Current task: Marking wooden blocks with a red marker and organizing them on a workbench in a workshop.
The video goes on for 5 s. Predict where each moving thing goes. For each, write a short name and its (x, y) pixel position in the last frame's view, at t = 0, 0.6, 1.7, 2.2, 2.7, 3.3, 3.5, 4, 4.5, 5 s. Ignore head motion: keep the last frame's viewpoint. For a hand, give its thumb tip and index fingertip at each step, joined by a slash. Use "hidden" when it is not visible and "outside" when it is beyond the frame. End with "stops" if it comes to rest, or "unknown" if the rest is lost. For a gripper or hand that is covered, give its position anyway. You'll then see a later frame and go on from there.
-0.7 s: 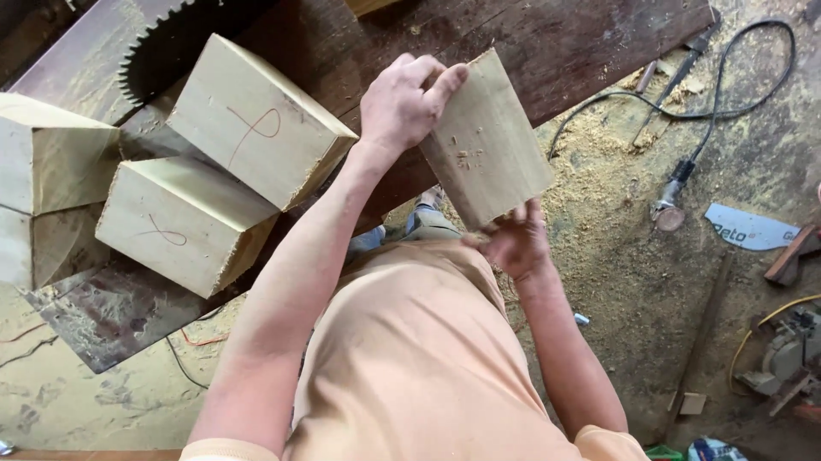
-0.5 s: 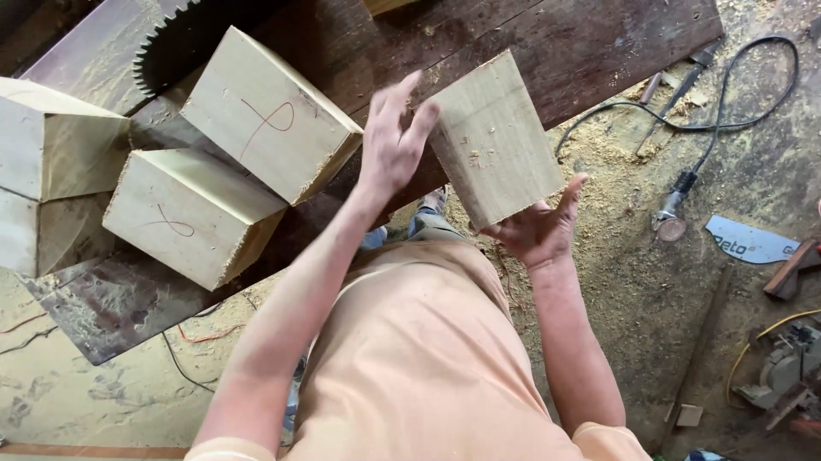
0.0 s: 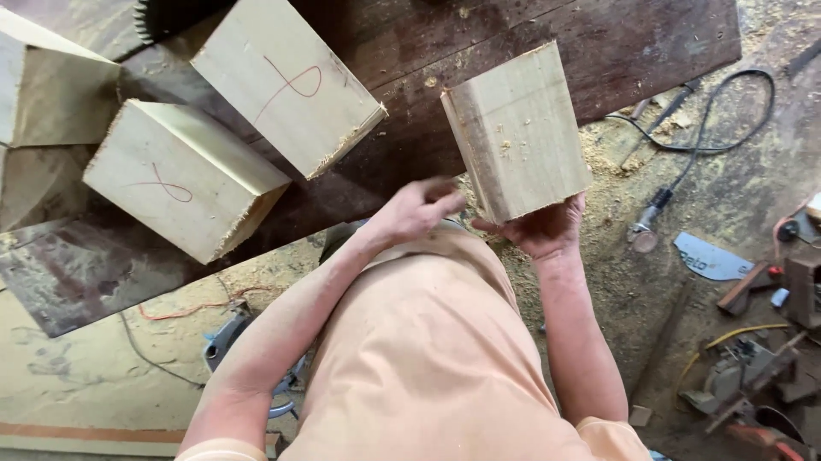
pale wooden block with red loop mark: (517, 133) (531, 116) (442, 109) (513, 94) (593, 27) outside stops
left hand: (467, 197)/(459, 182) (498, 180)/(466, 125) (454, 199)/(419, 140) (523, 176)/(491, 127) (426, 257)/(441, 207) (280, 307)/(283, 250) (213, 299)/(206, 250) (173, 286)/(167, 265) (117, 196)/(82, 178) (123, 174)/(101, 154)
right hand: (571, 159)/(519, 159) (586, 159)/(567, 143) (463, 197)/(512, 149) (518, 174)/(568, 125) (582, 58)/(651, 36) (377, 135)/(425, 76) (268, 160)/(301, 58) (256, 139)/(269, 36) (246, 123)/(266, 30) (240, 112)/(272, 27)

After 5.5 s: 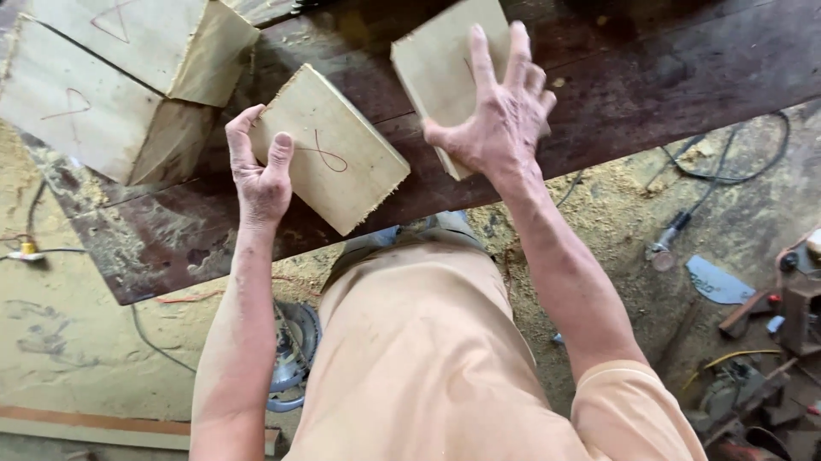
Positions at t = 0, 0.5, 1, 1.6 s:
red-marked wooden block with dark-streaked side: (458, 79) (597, 130) (618, 137) (606, 130)
left hand: (283, 134)/(263, 112) (292, 134)/(263, 108) (283, 133)/(262, 112) (332, 142)/(305, 112)
right hand: (427, 125)/(481, 27) (623, 140)/(648, 71) (663, 141)/(660, 145) (653, 130)/(644, 120)

